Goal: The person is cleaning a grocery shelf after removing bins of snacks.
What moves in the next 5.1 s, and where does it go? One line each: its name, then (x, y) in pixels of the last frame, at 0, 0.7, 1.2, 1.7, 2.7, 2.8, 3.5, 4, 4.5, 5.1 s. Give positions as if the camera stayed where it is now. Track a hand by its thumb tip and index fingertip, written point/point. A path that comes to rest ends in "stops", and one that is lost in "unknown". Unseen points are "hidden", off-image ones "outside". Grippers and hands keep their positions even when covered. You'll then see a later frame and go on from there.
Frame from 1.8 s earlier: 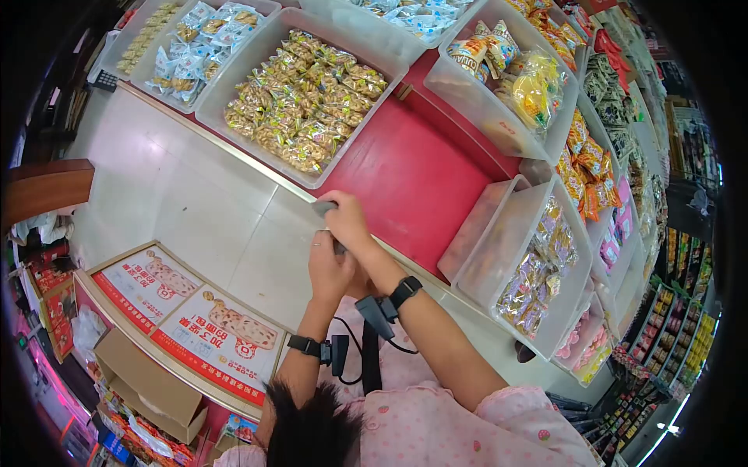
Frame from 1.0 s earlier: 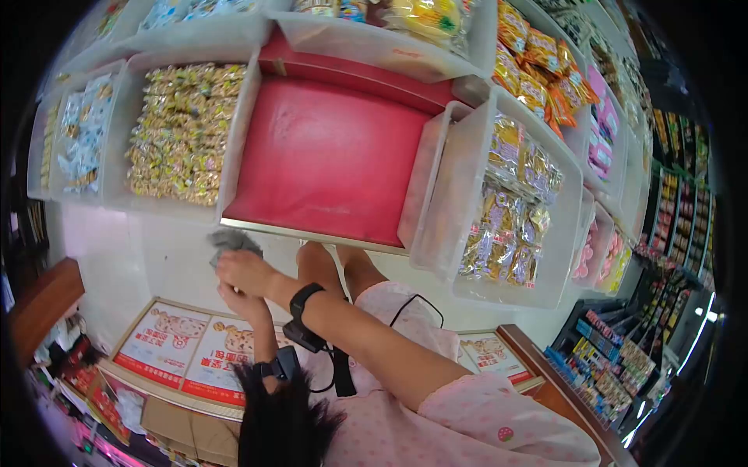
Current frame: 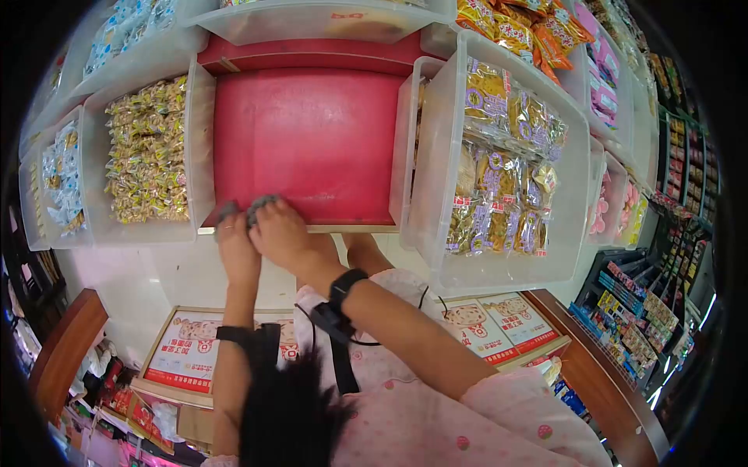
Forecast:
gray cleaning cloth: (248, 209) (314, 219) (349, 213) (356, 225) (282, 207) (280, 197) (263, 130) (265, 129) (269, 111) (293, 84)
left hand: (260, 228)/(255, 214) (282, 230)/(277, 217) (372, 237)/(363, 230) (336, 232)/(332, 222) (283, 227)/(257, 204) (280, 235)/(257, 212) (267, 171)/(234, 154) (279, 125)/(229, 133) (295, 150)/(263, 123) (307, 106)/(278, 79)
right hand: (268, 230)/(274, 222) (295, 226)/(319, 207) (371, 242)/(385, 223) (351, 243)/(374, 221) (291, 225)/(305, 197) (283, 207)/(302, 176) (276, 176)/(279, 147) (279, 154)/(284, 118) (281, 185)/(295, 149) (279, 144)/(307, 103)

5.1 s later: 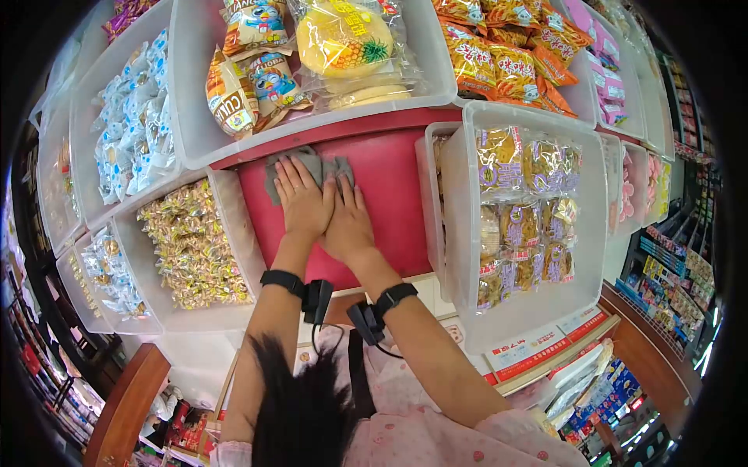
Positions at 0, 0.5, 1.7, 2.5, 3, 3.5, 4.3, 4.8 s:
gray cleaning cloth: (310, 167) (340, 230) (353, 165) (321, 241) (357, 210) (362, 227) (357, 229) (363, 161)
left hand: (329, 185)/(294, 163) (356, 247)/(334, 215) (392, 182)/(359, 148) (370, 267)/(339, 240) (365, 218)/(343, 188) (390, 256)/(376, 222) (365, 263)/(348, 233) (350, 190)/(344, 175)
right hand: (315, 228)/(329, 184) (336, 290)/(348, 253) (352, 226)/(370, 188) (353, 310)/(355, 277) (343, 260)/(352, 218) (363, 292)/(371, 256) (356, 197)/(385, 178) (387, 133)/(398, 126)

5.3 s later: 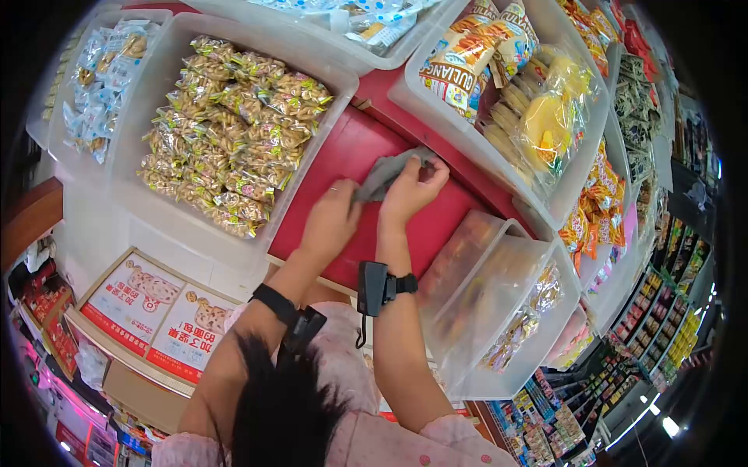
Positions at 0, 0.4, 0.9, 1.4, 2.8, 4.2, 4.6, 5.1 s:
gray cleaning cloth: (389, 172) (432, 190) (330, 170) (383, 175) (385, 185) (176, 371) (159, 369) (231, 346)
left hand: (367, 208)/(363, 195) (388, 211)/(392, 198) (330, 202)/(324, 187) (361, 236)/(367, 212) (357, 239)/(367, 223) (200, 411)/(199, 402) (182, 410)/(183, 402) (209, 407)/(210, 402)
right hand: (422, 162)/(432, 162) (467, 190)/(473, 193) (361, 121)/(366, 119) (423, 165)/(426, 167) (410, 153)/(420, 145) (169, 350)/(168, 346) (152, 343)/(154, 338) (254, 296)/(246, 293)

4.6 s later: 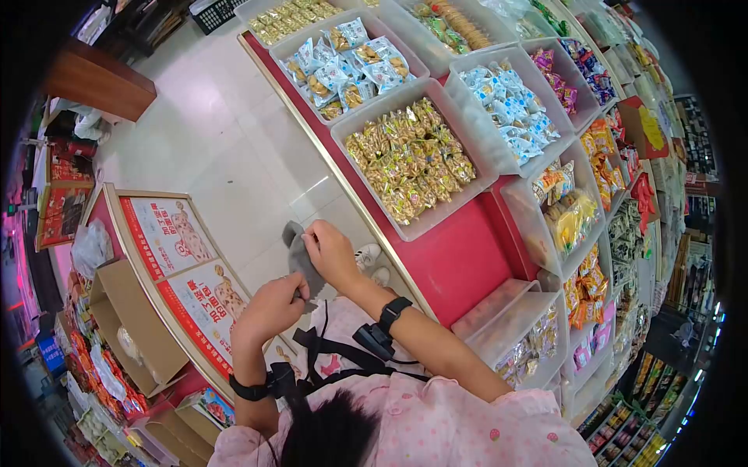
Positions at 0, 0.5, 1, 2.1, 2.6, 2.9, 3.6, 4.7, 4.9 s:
gray cleaning cloth: (299, 257) (382, 270) (475, 246) (473, 211) (477, 201) (471, 201) (464, 207) (486, 236) (472, 205)
left hand: (296, 301)/(301, 295) (371, 289)/(371, 288) (462, 267)/(464, 254) (441, 221)/(431, 211) (419, 236)/(410, 226) (418, 232)/(409, 222) (418, 229)/(410, 218) (460, 230)/(464, 217) (439, 226)/(443, 204)
right hand: (305, 237)/(310, 234) (393, 256)/(383, 253) (486, 244)/(486, 246) (475, 191)/(475, 192) (485, 194)/(483, 194) (478, 192)/(476, 190) (478, 194)/(473, 193) (471, 225)/(482, 217) (460, 206)/(465, 193)

